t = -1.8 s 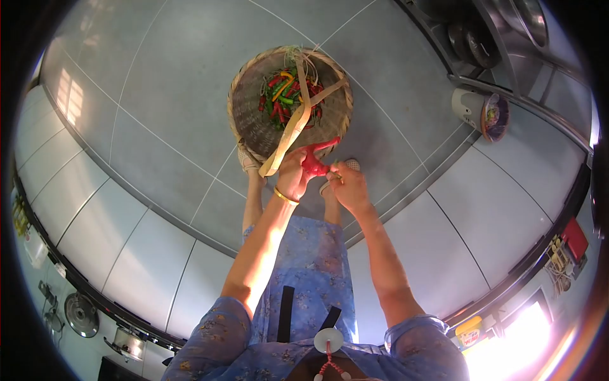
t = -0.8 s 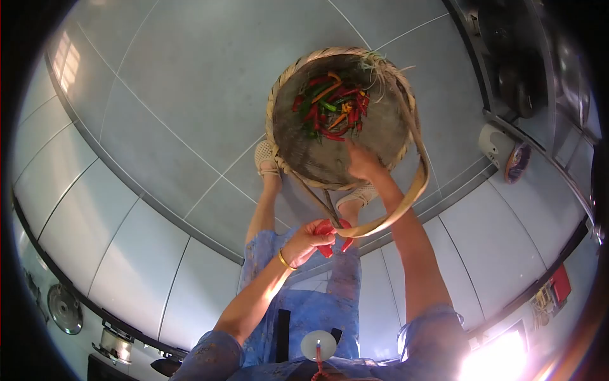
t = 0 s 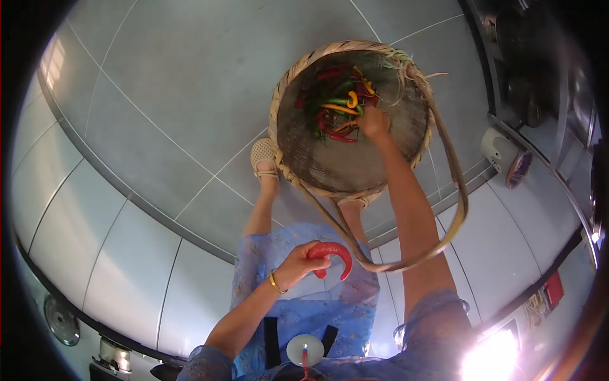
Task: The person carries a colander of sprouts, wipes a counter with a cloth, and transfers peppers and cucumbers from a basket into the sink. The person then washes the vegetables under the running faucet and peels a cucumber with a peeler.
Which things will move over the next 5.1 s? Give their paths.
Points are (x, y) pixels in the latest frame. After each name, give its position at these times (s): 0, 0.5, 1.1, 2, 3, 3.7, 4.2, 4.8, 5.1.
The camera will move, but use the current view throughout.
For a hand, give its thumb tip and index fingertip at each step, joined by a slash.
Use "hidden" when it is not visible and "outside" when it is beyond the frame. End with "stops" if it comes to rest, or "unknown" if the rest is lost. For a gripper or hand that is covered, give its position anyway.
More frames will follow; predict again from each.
curved red chili peppers: (332, 249) (391, 285) (368, 289) (364, 307) (498, 340) (550, 326) (548, 317) (523, 323) (527, 319)
long straight green pepper: hidden (380, 229) (358, 300) (343, 300) (478, 348) (538, 341) (541, 328) (519, 328) (525, 322)
hooked green pepper: hidden hidden hidden (382, 172) (494, 337) (548, 326) (544, 319) (520, 324) (521, 324)
dark gooseneck faucet: hidden hidden hidden hidden hidden (473, 326) (473, 326) (496, 331) (496, 335)
left hand: (329, 262)/(330, 255) (385, 260)/(389, 245) (369, 271)/(371, 268) (356, 294)/(355, 285) (484, 343)/(486, 335) (544, 334)/(543, 332) (544, 324)/(543, 322) (520, 327)/(519, 325) (525, 322)/(524, 320)
right hand: (364, 118)/(369, 112) (403, 267)/(403, 264) (394, 296)/(387, 293) (401, 180)/(400, 172) (482, 367)/(481, 366) (564, 299)/(567, 296) (492, 360)/(492, 359) (501, 341)/(503, 341) (502, 330)/(501, 331)

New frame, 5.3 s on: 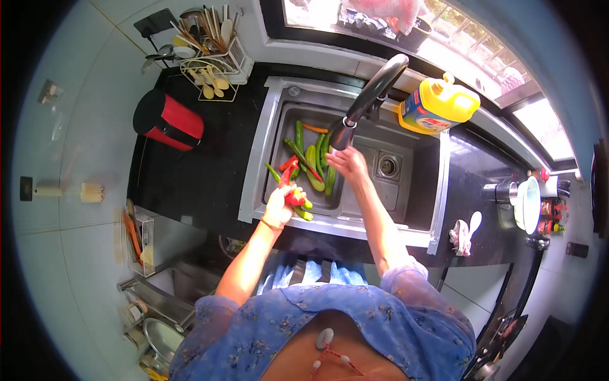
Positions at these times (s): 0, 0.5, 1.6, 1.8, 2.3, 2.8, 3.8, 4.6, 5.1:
curved red chili peppers: (288, 179) (294, 160) (319, 161) (314, 163) (305, 168) (300, 191) stops
long straight green pepper: (289, 195) (289, 169) (319, 133) (309, 137) (295, 148) (293, 154) (289, 167) stops
hooked green pepper: (304, 202) hidden (326, 145) (320, 148) (305, 145) (293, 155) hidden hidden hidden
long green cucumber: (330, 179) (330, 179) hidden hidden (318, 163) (324, 161) (311, 154) (315, 165) (313, 169)
short pale cucumber: (314, 170) (314, 170) (314, 170) (311, 171) (303, 174) (302, 160) stops
left hand: (293, 186)/(294, 184) (301, 168)/(300, 161) (323, 129)/(323, 142) (316, 136)/(310, 134) (303, 144)/(304, 148) (305, 133)/(303, 133) (306, 119)/(315, 128) (315, 135)/(324, 148) (317, 161)/(320, 164)
right hand: (340, 147)/(338, 142) (315, 141)/(311, 150) (321, 145)/(320, 149) (324, 151)/(325, 149) (309, 146)/(312, 142) (315, 147)/(319, 145) (319, 147)/(306, 156) (314, 173)/(309, 179) (311, 181)/(308, 187)

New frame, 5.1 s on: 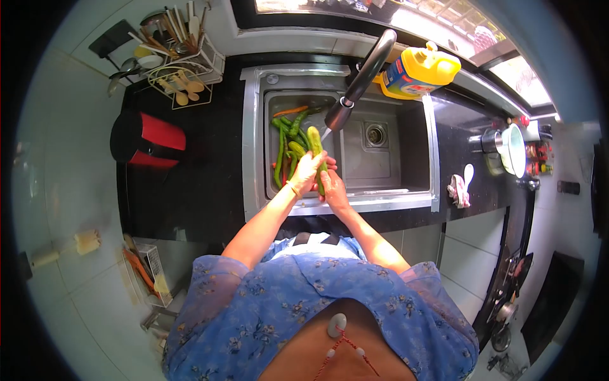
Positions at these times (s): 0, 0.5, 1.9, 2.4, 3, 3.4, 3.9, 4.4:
long green cucumber: (319, 160) (328, 160) (345, 179) (329, 185) (305, 200) (327, 182) (320, 156) (330, 166)
small metal peeler: hidden hidden hidden hidden (141, 301) (314, 196) (411, 176) (364, 119)
left hand: (324, 151)/(325, 153) (324, 147)/(331, 151) (267, 218)/(259, 213) (167, 306)/(163, 307) (133, 305)/(134, 302) (308, 199)/(307, 198) (333, 166)/(315, 161) (332, 170)/(331, 169)
right hand: (322, 172)/(318, 179) (340, 118)/(330, 123) (343, 156)/(341, 155) (332, 183)/(333, 174) (300, 208)/(297, 201) (314, 212)/(311, 201) (410, 177)/(408, 174) (363, 118)/(365, 120)

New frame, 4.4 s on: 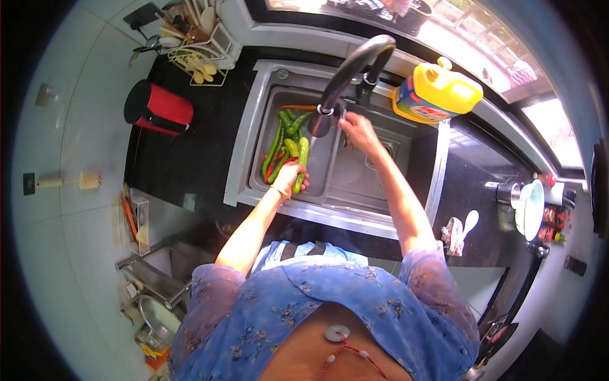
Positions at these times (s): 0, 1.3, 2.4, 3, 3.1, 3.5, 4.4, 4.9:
long green cucumber: (302, 165) (355, 185) (362, 186) (371, 197) (368, 196) (375, 201) (382, 204) (370, 192)
small metal peeler: (344, 126) (374, 173) (373, 167) (370, 170) (368, 171) (371, 174) (373, 170) (372, 175)
left hand: (303, 170)/(305, 169) (352, 173)/(361, 176) (357, 173)/(364, 177) (368, 185)/(372, 188) (369, 186)/(369, 185) (378, 193)/(375, 187) (384, 200)/(381, 194) (366, 181)/(372, 189)
right hand: (342, 123)/(347, 127) (375, 172)/(379, 170) (373, 167)/(375, 166) (371, 159)/(370, 163) (370, 160)/(369, 163) (378, 159)/(378, 163) (378, 158)/(376, 165) (372, 159)/(371, 164)

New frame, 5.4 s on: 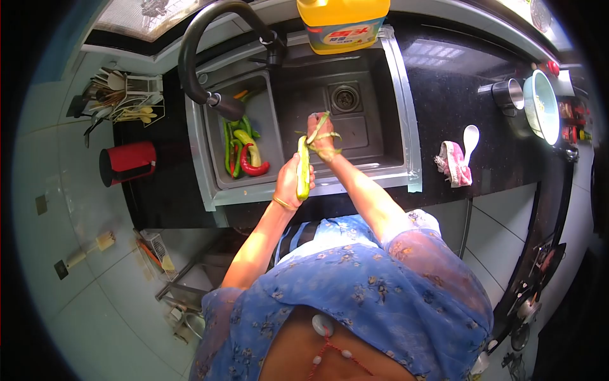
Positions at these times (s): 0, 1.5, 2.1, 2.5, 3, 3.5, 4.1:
long green cucumber: (304, 169) (292, 158) (294, 164) (291, 160) (294, 160) (297, 163) (295, 166)
small metal peeler: (310, 143) (297, 128) (318, 129) (297, 128) (301, 141) (316, 129) (300, 136)
left hand: (294, 154)/(306, 159) (284, 144)/(295, 145) (285, 151)/(298, 155) (284, 146)/(292, 145) (286, 149)/(296, 151) stops
right hand: (312, 115)/(314, 119) (295, 127)/(299, 123) (318, 112)/(318, 115) (293, 127)/(296, 125) (299, 117)/(303, 114) (312, 116)/(317, 115) (299, 111)/(304, 108)

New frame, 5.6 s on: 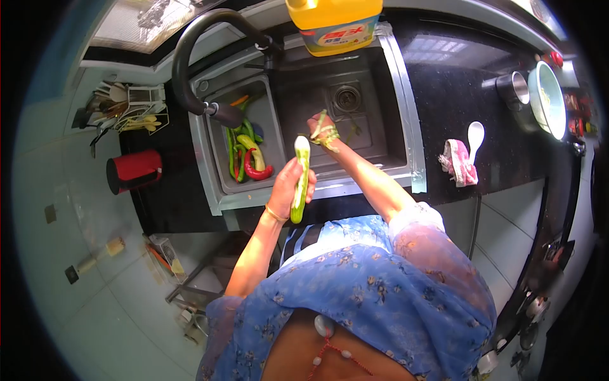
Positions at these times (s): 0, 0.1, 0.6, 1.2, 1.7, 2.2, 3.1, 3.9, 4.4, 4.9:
long green cucumber: (302, 179) (295, 169) (296, 171) (295, 172) (274, 145) (318, 164) (300, 189) (301, 184) (299, 183) (295, 184)
small metal peeler: (313, 136) (309, 143) (289, 131) (296, 145) (319, 151) (328, 127) (309, 142) stops
left hand: (303, 164)/(312, 160) (289, 153)/(301, 153) (284, 150)/(299, 147) (284, 153)/(300, 161) (267, 140)/(264, 133) (293, 165)/(306, 155) (310, 175)/(304, 168) (302, 165)/(307, 163) (298, 164)/(307, 165) (292, 163)/(303, 167)
right hand: (305, 121)/(307, 120) (302, 120)/(305, 118) (284, 132)/(288, 125) (293, 120)/(297, 118) (303, 133)/(303, 138) (301, 112)/(297, 114) (307, 118)/(312, 116) stops

